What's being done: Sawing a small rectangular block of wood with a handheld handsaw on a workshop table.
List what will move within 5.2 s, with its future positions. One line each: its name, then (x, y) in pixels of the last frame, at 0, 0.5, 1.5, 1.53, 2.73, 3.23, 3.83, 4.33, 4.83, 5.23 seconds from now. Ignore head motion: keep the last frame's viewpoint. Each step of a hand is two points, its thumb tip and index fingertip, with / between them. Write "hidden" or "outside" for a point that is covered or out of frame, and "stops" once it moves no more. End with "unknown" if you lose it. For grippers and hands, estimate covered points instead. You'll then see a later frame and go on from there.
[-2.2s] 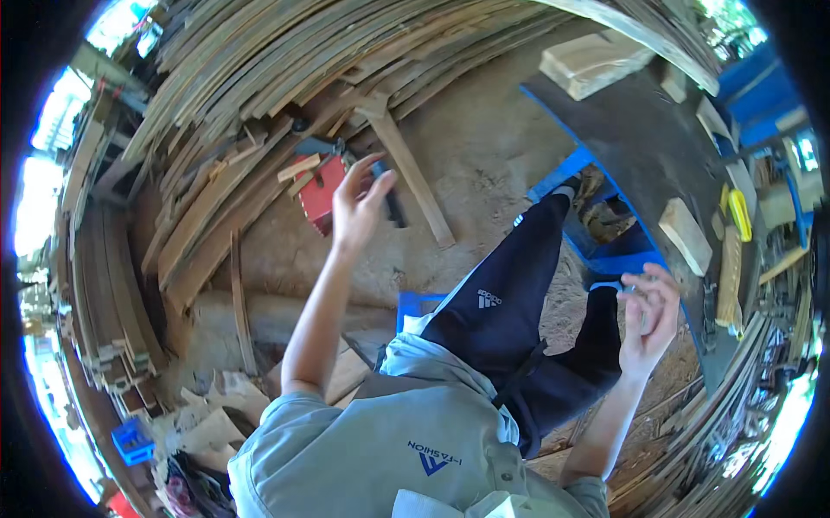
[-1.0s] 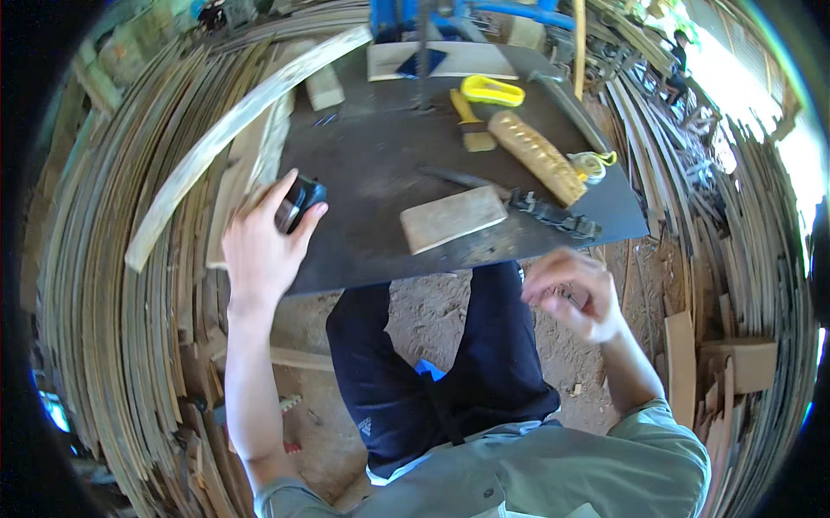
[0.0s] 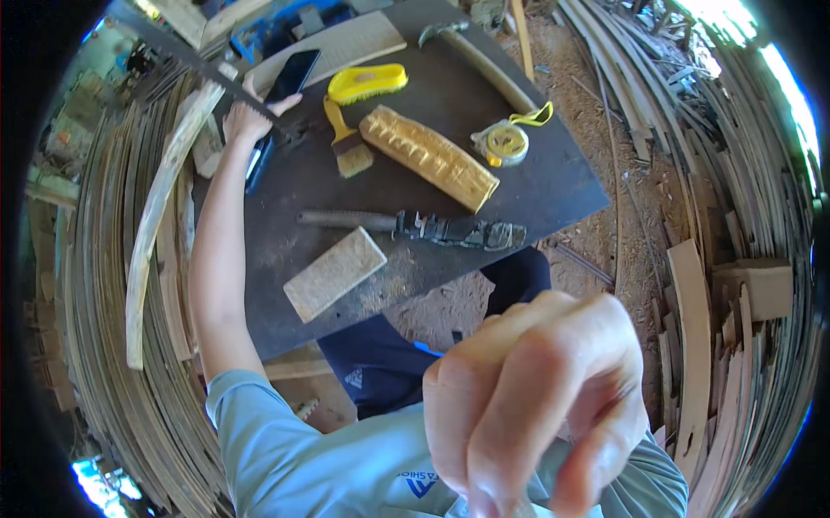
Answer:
handsaw with black wrapped handle: (412, 225) (412, 225) (412, 222) (411, 218) (394, 294) (388, 290) (383, 291) (386, 301) (401, 308) (409, 317)
small rectangular wood block: (335, 273) (335, 273) (339, 269) (338, 270) (344, 254) stops
black smartphone: (293, 76) (280, 65) (257, 107) (257, 107) hidden hidden hidden hidden hidden hidden
left hand: (297, 100)/(247, 72) (268, 88)/(240, 69) (324, 306)/(296, 273) (327, 304)/(297, 270) (356, 276)/(312, 247) (355, 276)/(312, 246) (351, 278)/(312, 247) (347, 278)/(311, 247) (354, 278)/(313, 247) (355, 278)/(314, 249)
right hand: outside/(483, 512) (546, 144)/(518, 160) (448, 227)/(452, 204) (449, 227)/(454, 205) (415, 323)/(421, 304) (405, 319)/(418, 308) (409, 323)/(418, 311) (411, 335)/(417, 321) (416, 339)/(424, 325) (421, 344)/(431, 332)

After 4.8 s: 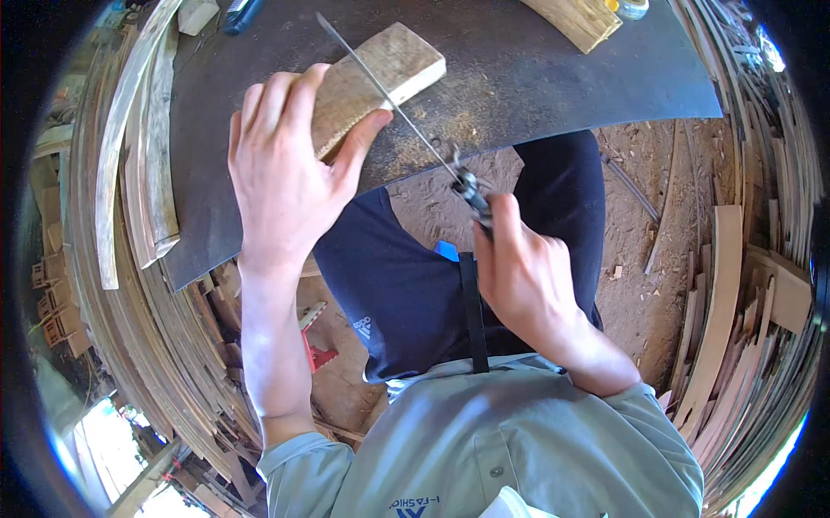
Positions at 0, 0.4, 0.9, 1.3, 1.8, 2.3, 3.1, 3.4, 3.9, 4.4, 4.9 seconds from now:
handsaw with black wrapped handle: (454, 175) (468, 187) (448, 154) (433, 141) (541, 165) (445, 132) (441, 124) (435, 130) (436, 125) (451, 142) (473, 182)
left hand: (382, 119)/(320, 70) (384, 119)/(320, 74) (383, 116)/(320, 70) (380, 118)/(323, 67) (380, 119)/(321, 72) (380, 116)/(323, 71) (383, 107)/(327, 65) (378, 106)/(325, 64) (382, 103)/(333, 59) stops
right hand: (471, 227)/(485, 207) (479, 234)/(497, 218) (469, 213)/(490, 197) (462, 208)/(483, 190) (542, 229)/(559, 214) (470, 185)/(493, 172) (456, 178)/(487, 168) (450, 183)/(482, 173) (454, 182)/(474, 160) (462, 199)/(483, 183) (475, 223)/(497, 215)

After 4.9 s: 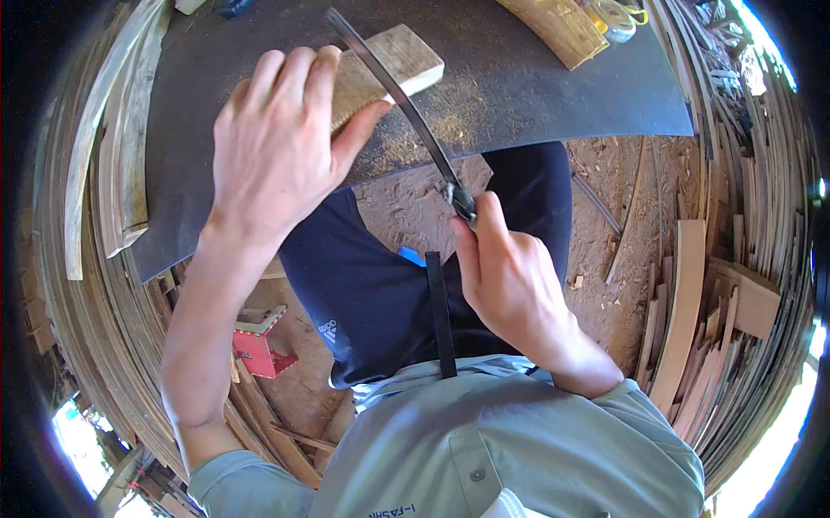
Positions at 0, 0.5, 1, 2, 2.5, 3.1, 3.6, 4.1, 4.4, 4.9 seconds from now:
handsaw with black wrapped handle: (450, 180) (447, 163) (423, 153) (500, 213) (426, 122) (436, 129) (441, 139) (437, 136) (463, 159) (431, 140)
left hand: (369, 100)/(325, 49) (366, 98)/(325, 49) (364, 97)/(325, 47) (376, 102)/(341, 53) (380, 98)/(330, 54) (386, 103)/(334, 60) (387, 104)/(342, 56) (392, 102)/(338, 62) (377, 91)/(333, 49) (371, 92)/(328, 48)
right hand: (450, 221)/(472, 214) (444, 213)/(469, 208) (434, 209)/(454, 197) (499, 256)/(514, 247) (441, 175)/(465, 171) (444, 181)/(470, 174) (442, 191)/(471, 191) (444, 191)/(467, 186) (462, 210)/(487, 207) (440, 193)/(468, 188)

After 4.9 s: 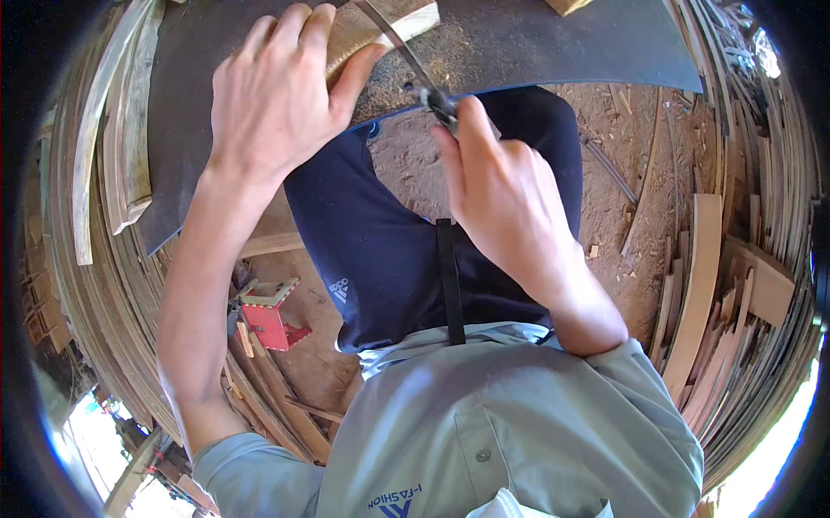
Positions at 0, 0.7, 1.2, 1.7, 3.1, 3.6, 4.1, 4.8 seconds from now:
handsaw with black wrapped handle: (431, 92) (440, 108) (507, 173) (505, 93) (435, 89) (437, 89) (470, 144) (456, 134)
small rectangular wood block: (370, 26) (363, 19) (379, 29) (376, 37) (379, 40) (382, 37) (386, 39) (377, 45)
left hand: (370, 49)/(326, 13) (369, 43)/(321, 6) (369, 48)/(328, 9) (386, 61)/(346, 14) (377, 60)/(349, 9) (379, 59)/(355, 9) (371, 60)/(353, 11) (368, 51)/(355, 5)
right hand: (441, 143)/(470, 139) (450, 160)/(475, 152) (505, 212)/(527, 206) (506, 145)/(523, 136) (445, 139)/(469, 130) (446, 142)/(468, 126) (468, 178)/(488, 171) (457, 173)/(483, 172)

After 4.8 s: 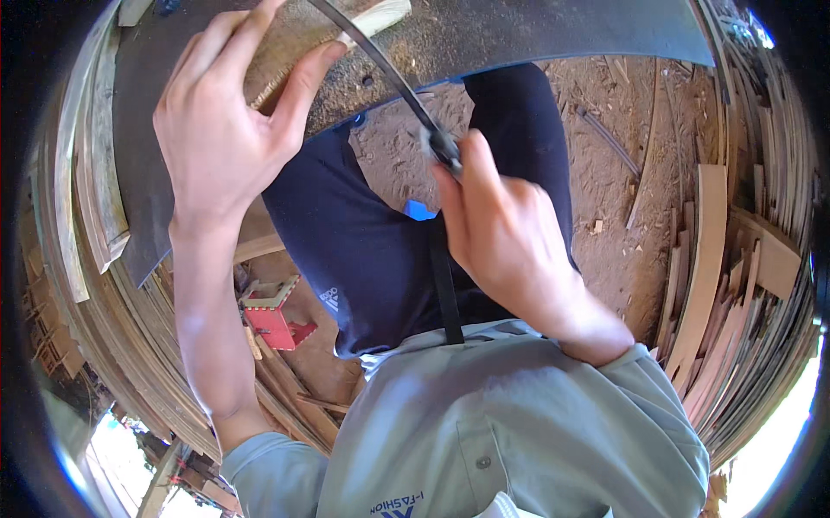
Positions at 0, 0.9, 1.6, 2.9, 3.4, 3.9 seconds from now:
handsaw with black wrapped handle: (431, 127) (415, 91) (360, 80) (415, 139) (415, 122) (392, 106)
small rectangular wood block: (322, 36) (279, 54) (293, 46) stops
left hand: (312, 46)/outside (294, 70)/(238, 32) (304, 71)/(256, 24) (306, 73)/(266, 27) (298, 67)/(265, 20) (307, 64)/(261, 24)
right hand: (435, 174)/(466, 169) (429, 148)/(458, 137) (372, 139)/(411, 124) (416, 184)/(442, 169) (416, 174)/(437, 159) (412, 165)/(438, 153)

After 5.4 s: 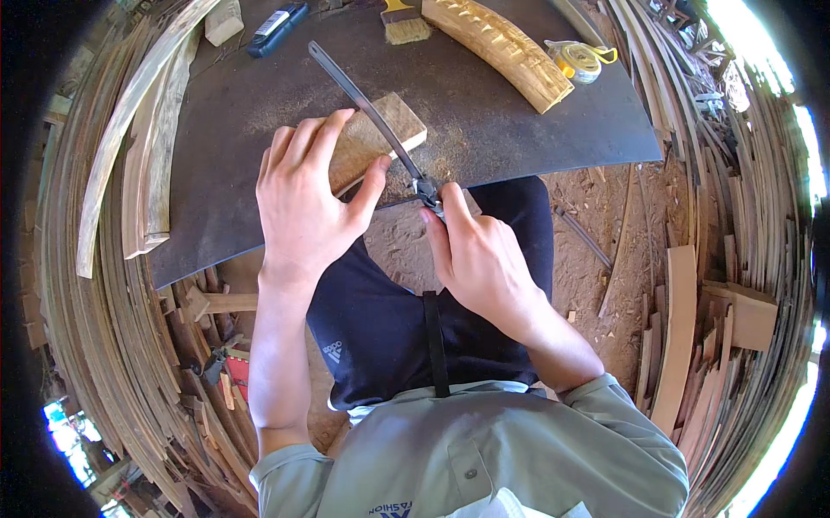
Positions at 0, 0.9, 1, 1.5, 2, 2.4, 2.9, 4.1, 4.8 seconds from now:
handsaw with black wrapped handle: (418, 177) (434, 225) (447, 233) (483, 265) (429, 170) (405, 157) (439, 197) (502, 262) (421, 162)
left hand: (376, 160)/(348, 114) (379, 159)/(352, 114) (381, 162)/(354, 117) (384, 156)/(351, 114) (374, 151)/(343, 112) (378, 149)/(343, 112) (377, 151)/(347, 111) (391, 150)/(354, 110) (390, 161)/(357, 115)
right hand: (422, 219)/(445, 209) (437, 256)/(454, 250) (444, 265)/(460, 260) (481, 296)/(494, 288) (442, 212)/(461, 207) (417, 199)/(440, 186) (442, 236)/(462, 226) (490, 292)/(508, 290) (427, 207)/(451, 202)

